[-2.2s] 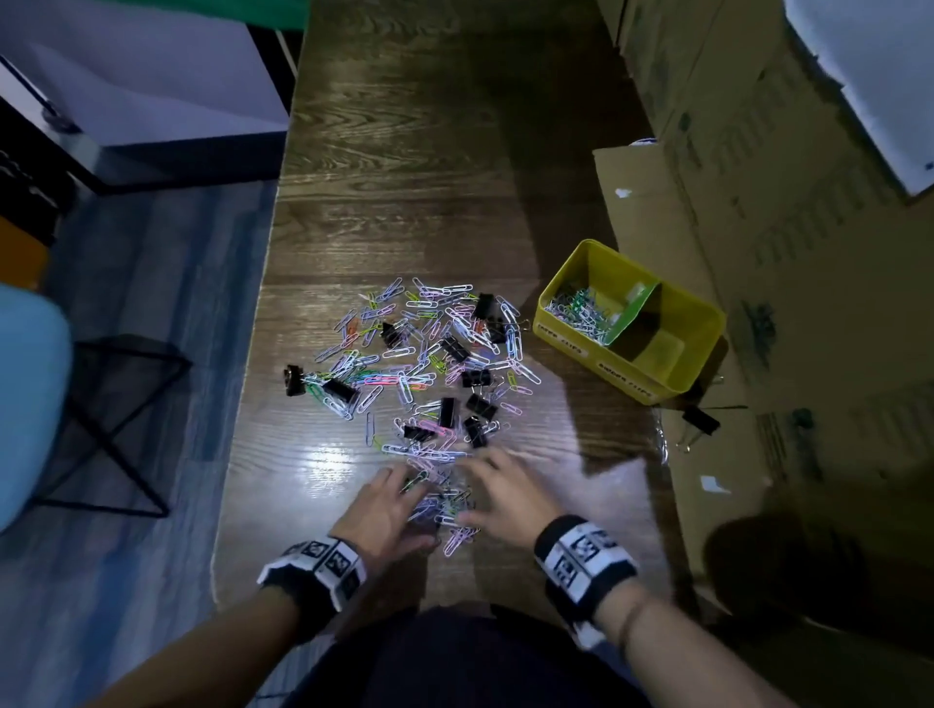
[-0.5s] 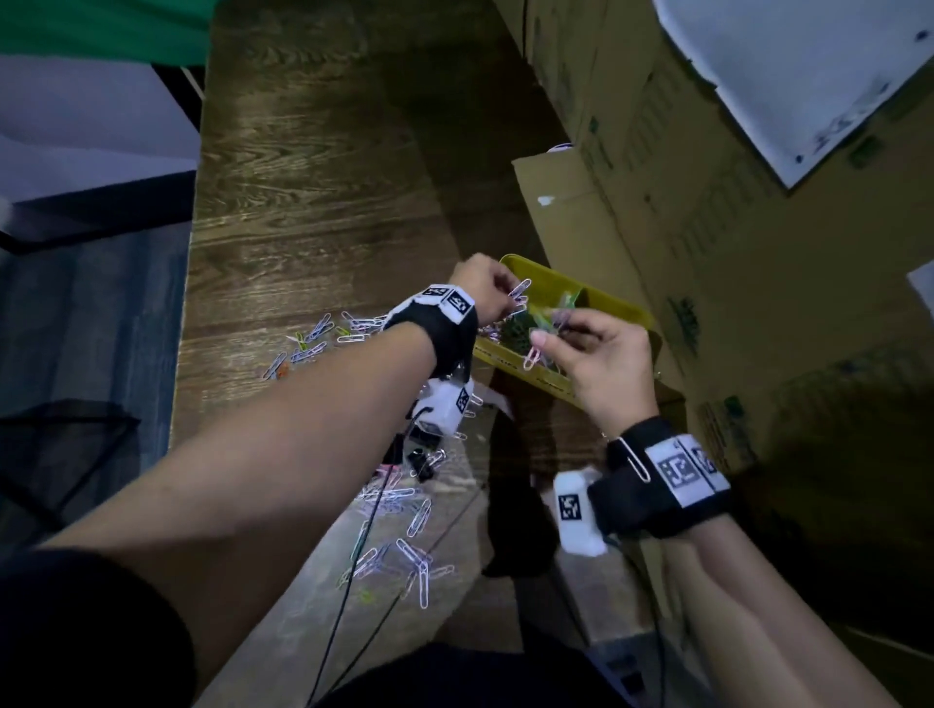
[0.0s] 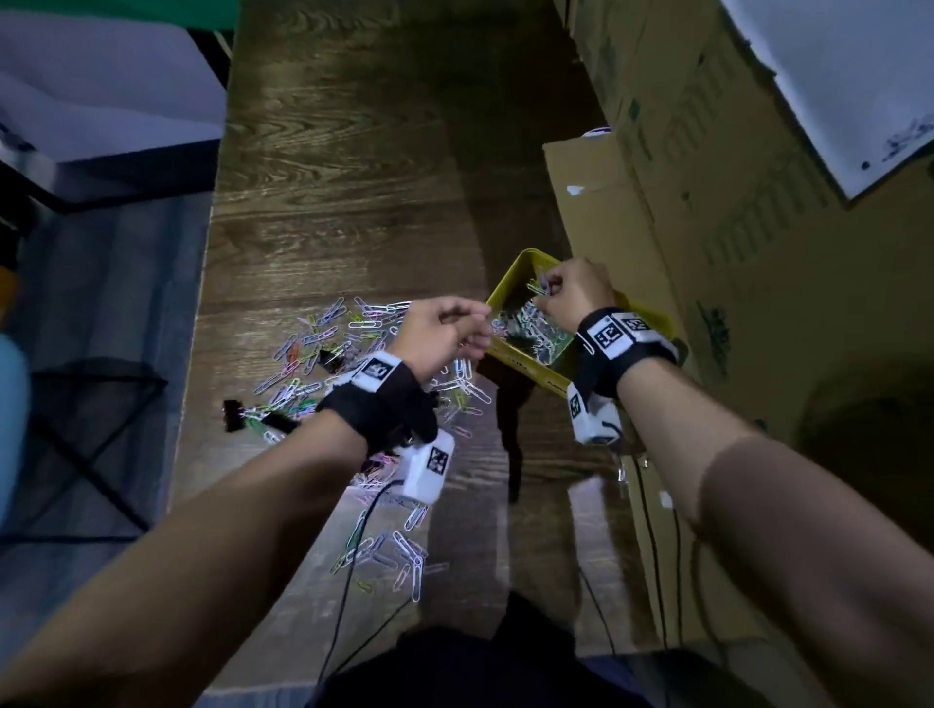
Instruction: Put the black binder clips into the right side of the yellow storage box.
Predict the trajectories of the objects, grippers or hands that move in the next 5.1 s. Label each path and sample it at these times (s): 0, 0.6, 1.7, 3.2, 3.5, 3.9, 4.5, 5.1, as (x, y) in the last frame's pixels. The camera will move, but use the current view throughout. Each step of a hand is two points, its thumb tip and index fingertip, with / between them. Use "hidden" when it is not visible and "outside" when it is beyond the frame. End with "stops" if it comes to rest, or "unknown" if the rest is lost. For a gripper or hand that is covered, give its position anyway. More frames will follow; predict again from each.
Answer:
bunch of colored paper clips: hidden (385, 528) (392, 545) (436, 352) (551, 304) (537, 263) hidden hidden
left hand: (482, 322)/(488, 318) (338, 554)/(361, 506) (380, 553)/(387, 512) (416, 379)/(409, 382) (534, 309)/(528, 312) (508, 329)/(518, 325) (343, 577)/(354, 523) (370, 574)/(382, 554)
right hand: (533, 296)/(541, 290) (439, 444)/(443, 436) (397, 557)/(412, 505) (500, 430)/(517, 400) (543, 326)/(564, 295) (531, 274)/(542, 258) (425, 582)/(428, 486) (401, 572)/(401, 548)

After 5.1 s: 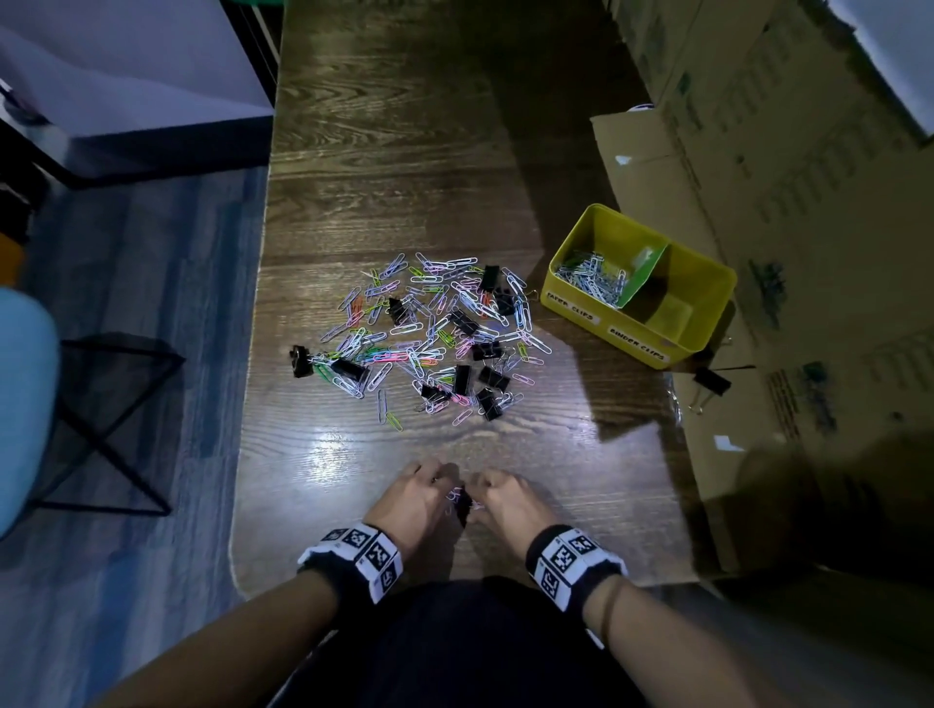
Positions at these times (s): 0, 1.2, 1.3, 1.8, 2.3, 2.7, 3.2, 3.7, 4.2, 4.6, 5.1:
bunch of colored paper clips: (458, 496) (468, 468) (463, 464) (440, 489) (448, 494) (449, 497) (426, 486) (450, 489) (414, 504) (457, 494) (466, 481)
left hand: (446, 507)/(452, 492) (446, 465)/(456, 460) (434, 457)/(440, 456) (418, 466)/(389, 479) (425, 492)/(423, 482) (423, 490)/(420, 481) (399, 478)/(400, 480) (445, 462)/(429, 495) (433, 467)/(426, 490) (454, 492)/(440, 489) (455, 495)/(445, 487)
right hand: (474, 507)/(471, 487) (493, 474)/(489, 457) (500, 466)/(492, 454) (496, 517)/(503, 497) (498, 496)/(492, 499) (492, 491)/(475, 494) (460, 500)/(462, 477) (466, 490)/(471, 487) (498, 479)/(498, 485) (459, 500)/(485, 502) (477, 479)/(488, 483)

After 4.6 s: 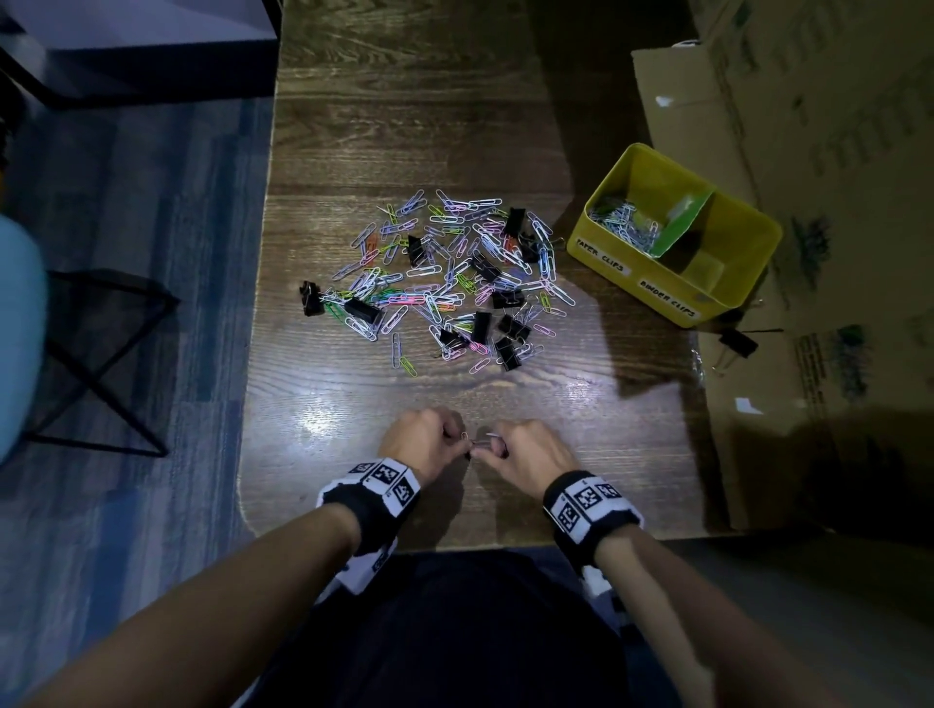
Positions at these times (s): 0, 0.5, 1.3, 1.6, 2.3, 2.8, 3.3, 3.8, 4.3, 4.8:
black binder clip: (452, 339) (452, 339) (452, 339) (452, 339) hidden hidden hidden hidden (460, 314) (502, 339)
black binder clip: (480, 327) (480, 327) (480, 327) (480, 327) (480, 327) (481, 327) (482, 327) (483, 324) (472, 307) (595, 400)
black binder clip: (514, 328) (514, 328) (514, 328) (514, 328) (514, 328) (514, 328) (512, 340) (511, 351) (553, 327) (588, 314)
black binder clip: (508, 353) (508, 353) (508, 353) (508, 353) (508, 353) (508, 353) (507, 351) (495, 343) (537, 321) (571, 307)
bunch of colored paper clips: (474, 441) (483, 429) (487, 432) (485, 421) (643, 201) hidden hidden hidden hidden hidden
left hand: (470, 440)/(455, 436) (470, 443)/(459, 435) (468, 447)/(464, 437) (465, 414)/(460, 427) (653, 175)/(657, 179) (585, 183)/(598, 180) (486, 348)/(498, 297) (470, 335)/(490, 299) (474, 323)/(473, 283) (575, 434)/(588, 406)
right hand: (475, 448)/(502, 451) (494, 428)/(507, 432) (498, 428)/(498, 422) (503, 425)/(507, 429) (678, 167)/(670, 173) (632, 184)/(627, 165) (497, 368)/(505, 319) (492, 363)/(506, 337) (531, 336)/(538, 319) (560, 322)/(571, 309)

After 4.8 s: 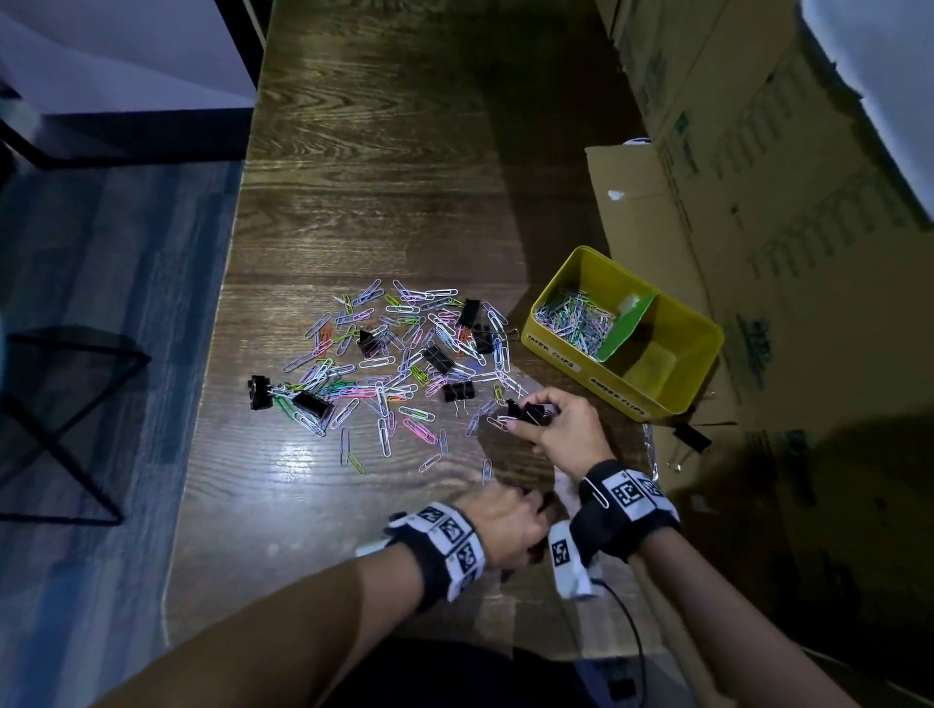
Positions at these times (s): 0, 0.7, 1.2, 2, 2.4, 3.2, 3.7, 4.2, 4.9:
black binder clip: (441, 453) (508, 507) (508, 507) (508, 507) (510, 497) (537, 487) (551, 483) stops
black binder clip: (543, 507) (540, 518) (544, 501) (550, 477) (566, 470) (597, 455) stops
black binder clip: (537, 413) (532, 416) (548, 428) (565, 411) stops
black binder clip: (518, 410) (509, 418) (533, 459) (559, 441) (581, 423) stops
black binder clip: (458, 391) (458, 391) (458, 391) (458, 391) (458, 391) (455, 392) (482, 384) stops
bunch of colored paper clips: hidden hidden hidden hidden hidden (402, 424) (409, 472) (404, 461) (422, 436)
left hand: (524, 544)/(539, 509) (483, 427)/(485, 426) (490, 494)/(513, 473) (470, 504)/(480, 478) (481, 490)/(481, 479) (426, 502)/(449, 468) (412, 440)/(413, 396) (393, 468)/(396, 418) (395, 436)/(396, 433)
right hand: (506, 426)/(519, 411) (501, 429)/(511, 414) (490, 504)/(519, 437) (559, 463)/(561, 468) (498, 514)/(512, 487) (454, 423)/(432, 390) (415, 505)/(426, 446) (409, 475)/(417, 427) (460, 450)/(465, 431)

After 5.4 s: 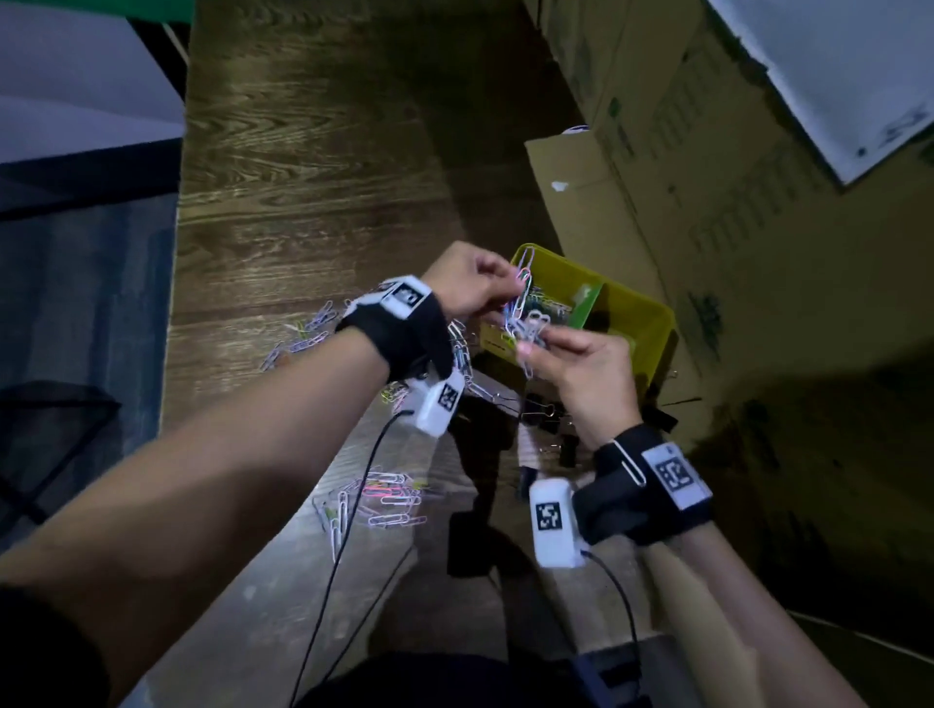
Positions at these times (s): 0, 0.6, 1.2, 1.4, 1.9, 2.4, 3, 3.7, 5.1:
bunch of colored paper clips: (375, 501) (375, 501) (375, 501) (380, 498) (377, 496) (382, 495) (385, 486) (518, 296) hidden
left hand: (519, 289)/(520, 287) (469, 298)/(479, 296) (341, 565)/(328, 569) (371, 528)/(369, 522) (365, 532)/(359, 480) (367, 510)/(382, 489) (368, 503)/(359, 499) (508, 309)/(504, 307) (388, 536)/(390, 522)
right hand: (517, 353)/(529, 331) (529, 287)/(527, 277) (407, 543)/(412, 473) (382, 546)/(390, 471) (394, 522)/(386, 487) (409, 509)/(405, 505) (414, 503)/(427, 484) (520, 386)/(529, 365) (412, 527)/(405, 495)

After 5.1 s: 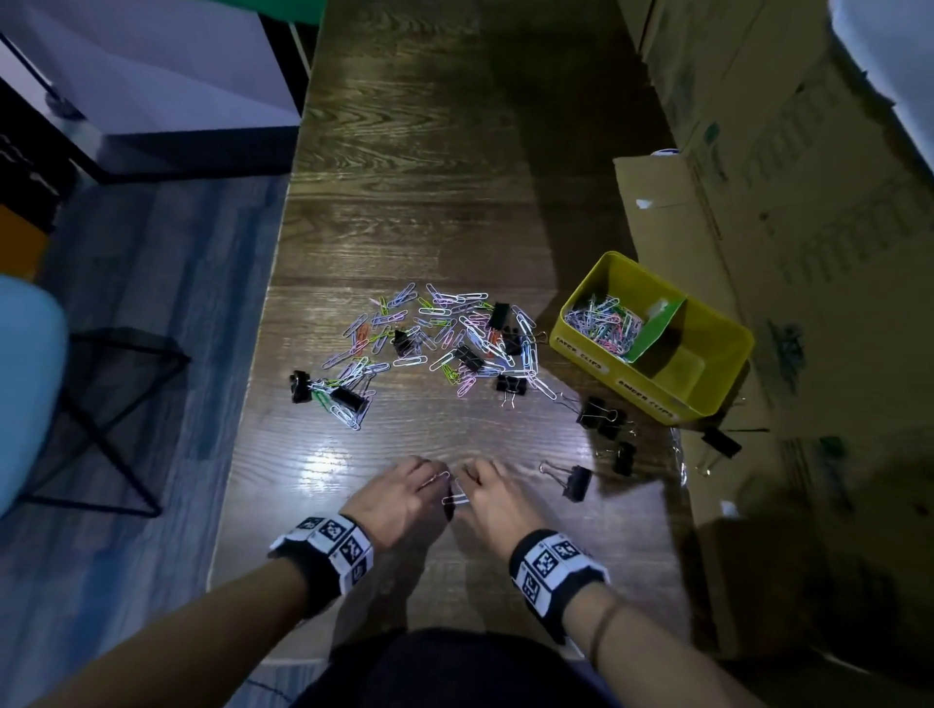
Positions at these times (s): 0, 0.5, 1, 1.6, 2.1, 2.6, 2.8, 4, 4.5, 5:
black binder clip: (299, 385) (299, 385) (299, 385) (299, 385) (299, 385) (301, 388) (302, 389) (334, 290) stops
black binder clip: (349, 399) (349, 399) (349, 399) (349, 399) (349, 399) (349, 399) (349, 399) (472, 432) stops
small black binder clip: (401, 342) (401, 342) (401, 342) (401, 342) (401, 342) (401, 342) (401, 342) (400, 335) (395, 289) (390, 244)
small bunch of paper clips: (452, 492) (448, 490) (449, 484) (542, 383) (624, 297) hidden hidden hidden hidden hidden
bunch of colored paper clips: hidden hidden hidden hidden hidden (370, 303) (370, 303) (370, 303) (370, 303) (378, 365)
left hand: (442, 507)/(443, 496) (419, 517)/(421, 511) (438, 485)/(441, 474) (517, 362)/(522, 354) (605, 333)/(606, 341) (352, 372)/(372, 345) (305, 408)/(316, 360) (400, 343)/(412, 338) (404, 264)/(410, 254) (386, 392)/(400, 360)
right hand: (465, 503)/(460, 473) (485, 499)/(474, 497) (470, 494)/(468, 492) (545, 409)/(546, 400) (638, 295)/(637, 281) (522, 308)/(517, 301) (377, 392)/(368, 370) (471, 450)/(472, 430) stops

